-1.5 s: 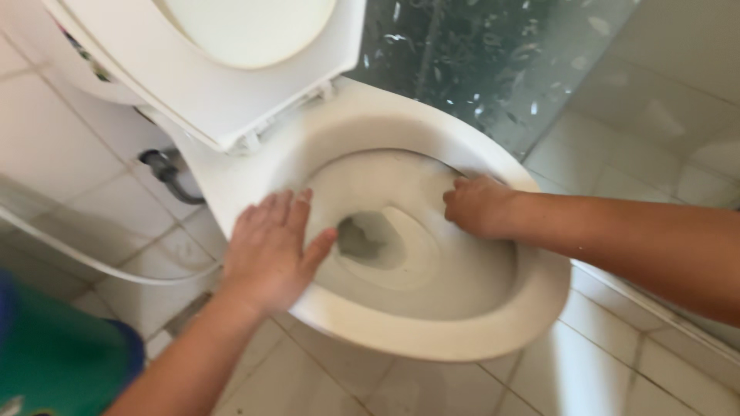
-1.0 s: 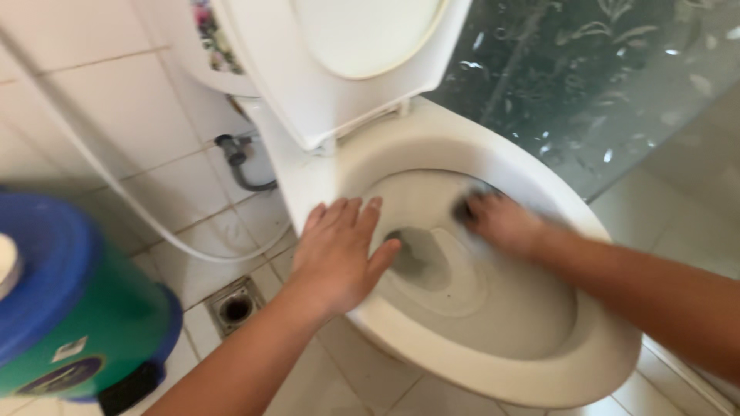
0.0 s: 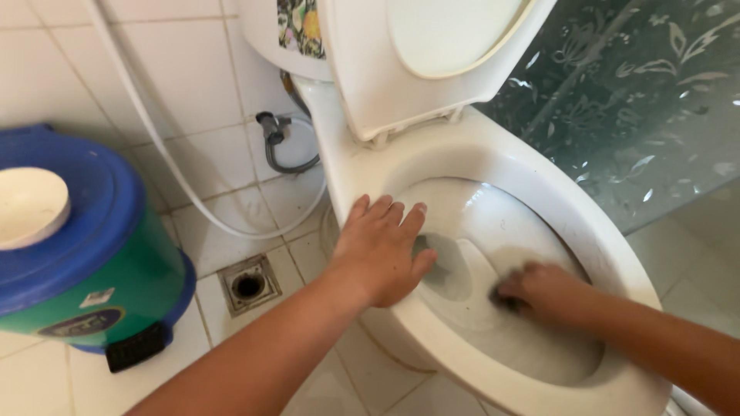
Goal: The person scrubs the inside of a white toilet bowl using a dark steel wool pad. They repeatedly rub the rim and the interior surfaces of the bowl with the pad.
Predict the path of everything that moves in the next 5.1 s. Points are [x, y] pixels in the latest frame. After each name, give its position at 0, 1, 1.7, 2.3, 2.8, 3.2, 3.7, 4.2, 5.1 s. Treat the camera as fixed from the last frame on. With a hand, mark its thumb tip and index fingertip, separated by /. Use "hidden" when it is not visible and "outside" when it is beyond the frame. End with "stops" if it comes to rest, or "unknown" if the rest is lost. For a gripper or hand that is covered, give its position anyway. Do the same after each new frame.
dark steel wool pad: [505, 297] [488, 257] [444, 298] [475, 322] [451, 307] [492, 301] [464, 287] [337, 304] [415, 342]
left hand: [431, 255]/[416, 205] [430, 259]/[415, 215] [429, 258]/[419, 212] [432, 258]/[420, 214] [436, 244]/[423, 212] [435, 232]/[426, 201] [470, 326]/[472, 220] [363, 321]/[329, 298] [381, 274]/[380, 264]
right hand: [514, 302]/[494, 292] [498, 265]/[490, 262] [451, 318]/[444, 313] [465, 335]/[457, 328] [436, 315]/[417, 302] [490, 300]/[464, 282] [443, 254]/[428, 251] [505, 297]/[493, 282] [509, 393]/[466, 321]

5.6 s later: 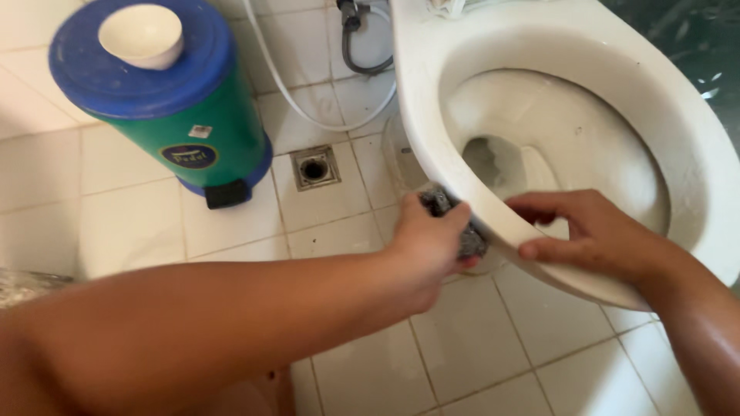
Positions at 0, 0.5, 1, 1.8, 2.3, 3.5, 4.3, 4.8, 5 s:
dark steel wool pad: [452, 222] [573, 176] [690, 296] [702, 318] [637, 307] hidden [690, 261] [725, 234] [603, 304]
left hand: [464, 208]/[440, 203] [535, 174]/[500, 171] [524, 356]/[526, 304] [648, 313]/outside [589, 315]/[678, 265] [680, 244]/[643, 241] [678, 254]/[639, 233] [690, 254]/[648, 234] [684, 260]/[642, 225]
right hand: [519, 255]/[502, 212] [547, 191]/[570, 114] outside [735, 355]/outside [676, 322]/[676, 304] [728, 247]/[735, 231] [718, 259]/[688, 234] outside [691, 297]/[682, 264]

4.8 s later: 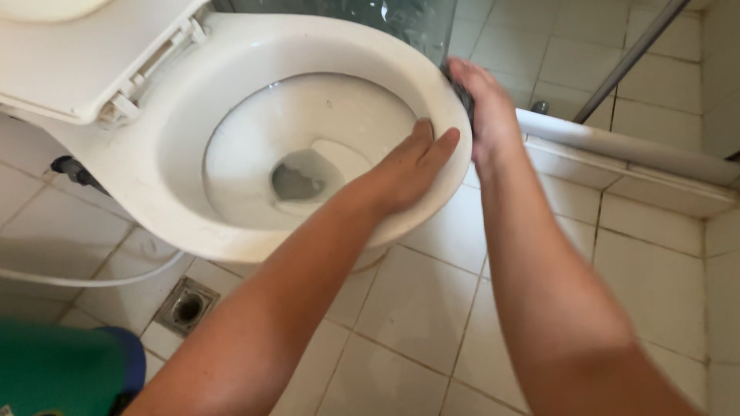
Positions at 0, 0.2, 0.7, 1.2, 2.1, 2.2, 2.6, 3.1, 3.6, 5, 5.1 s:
dark steel wool pad: [462, 98] [455, 206] hidden hidden [448, 221] [476, 118] [476, 118] [458, 80] [461, 97] [479, 101] [457, 73]
left hand: [454, 134]/[435, 131] [457, 139]/[427, 129] [461, 138]/[432, 128] [463, 137]/[427, 121] [461, 125]/[428, 113] [464, 124]/[427, 111] [453, 103]/[432, 118] [464, 115]/[427, 120] [463, 110]/[422, 118] [494, 129]/[427, 117] [498, 128]/[427, 116]
right hand: [459, 73]/[449, 63] [488, 154]/[467, 135] [451, 175]/[437, 161] [458, 133]/[420, 120] [480, 136]/[455, 119] [493, 90]/[459, 85] [449, 110]/[450, 94] [435, 101]/[456, 94] [435, 105]/[458, 104] [496, 79]/[465, 77] [478, 50]/[445, 58]

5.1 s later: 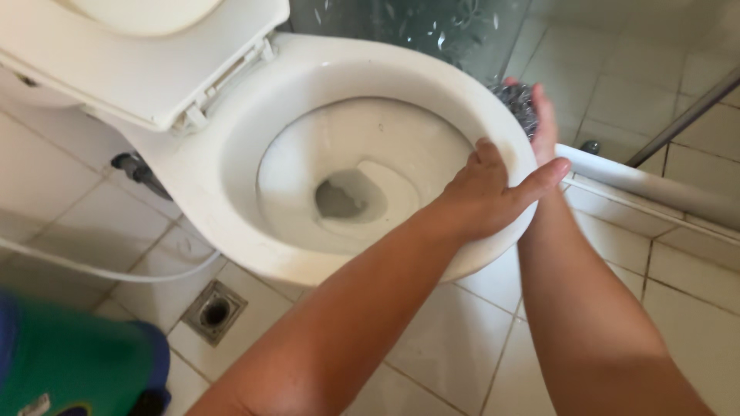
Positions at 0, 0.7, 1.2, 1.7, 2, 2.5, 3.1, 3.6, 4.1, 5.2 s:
dark steel wool pad: [517, 110] [516, 130] [500, 203] [441, 260] [496, 153] [455, 82] [458, 233] [449, 241] [259, 248] [183, 204]
left hand: [563, 170]/[480, 148] [552, 168]/[480, 145] [488, 116]/[478, 136] [408, 232]/[381, 248] [416, 262]/[376, 262] [432, 285]/[380, 258] [427, 253]/[391, 170] [475, 263]/[449, 214] [299, 242]/[281, 219] [214, 205]/[184, 192]
right hand: [543, 90]/[506, 94] [528, 99]/[489, 93] [476, 220]/[483, 191] [424, 250]/[436, 228] [478, 169]/[487, 150] [440, 102]/[456, 74] [440, 226]/[445, 221] [472, 163]/[455, 134] [439, 206]/[435, 206] [438, 210]/[438, 212]

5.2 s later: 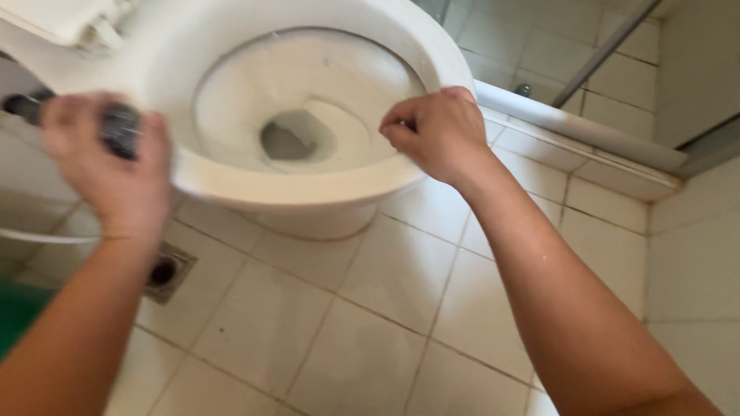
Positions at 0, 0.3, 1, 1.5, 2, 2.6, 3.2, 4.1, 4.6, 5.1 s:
dark steel wool pad: [118, 129] [75, 102] [97, 107] [17, 41] [76, 75] [7, 22] [47, 43] [95, 89] [89, 90] [68, 68]
left hand: [156, 133]/[118, 116] [111, 88]/[79, 91] [137, 103]/[84, 89] [54, 42]/[8, 13] [116, 74]/[73, 60] [43, 16]/outside [88, 38]/[53, 48] [135, 82]/[90, 88] [122, 79]/[61, 82] [112, 69]/[78, 68]
right hand: [394, 132]/[393, 136] [398, 134]/[397, 139] [398, 130]/[399, 137] [391, 128]/[394, 131] [392, 129]/[393, 127] [407, 138]/[413, 139] [422, 132]/[421, 130] [408, 143]/[417, 141] [399, 133]/[406, 139] [391, 135]/[400, 138]

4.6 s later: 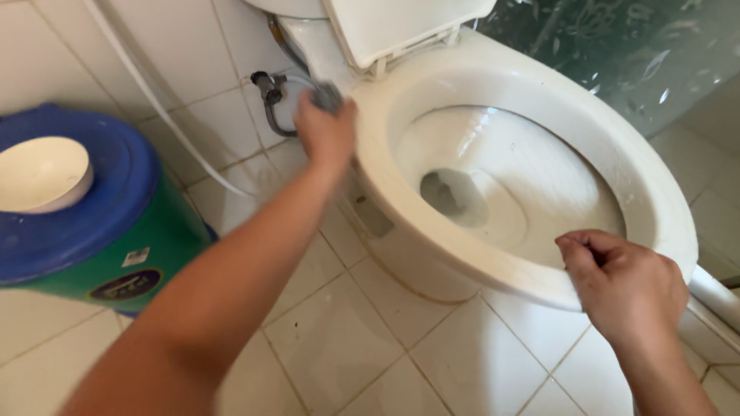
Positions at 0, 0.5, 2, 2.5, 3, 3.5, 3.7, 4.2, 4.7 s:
dark steel wool pad: [326, 98] [322, 78] [491, 272] [506, 295] [453, 220] [414, 164] [529, 265] [390, 116] [331, 70]
left hand: [353, 100]/[312, 86] [351, 90]/[325, 80] [494, 286]/[509, 249] [514, 288]/[517, 263] [520, 252]/[516, 245] [426, 159]/[417, 157] [531, 261]/[517, 243] [397, 102]/[393, 97] [357, 84]/[312, 68]
right hand: [570, 243]/[568, 249] [564, 242]/[565, 246] [562, 235]/[557, 236] [561, 232]/[553, 235] [556, 233]/[550, 234] [558, 232]/[552, 232] [562, 233]/[555, 235] [560, 240]/[553, 242] [562, 243]/[555, 244]

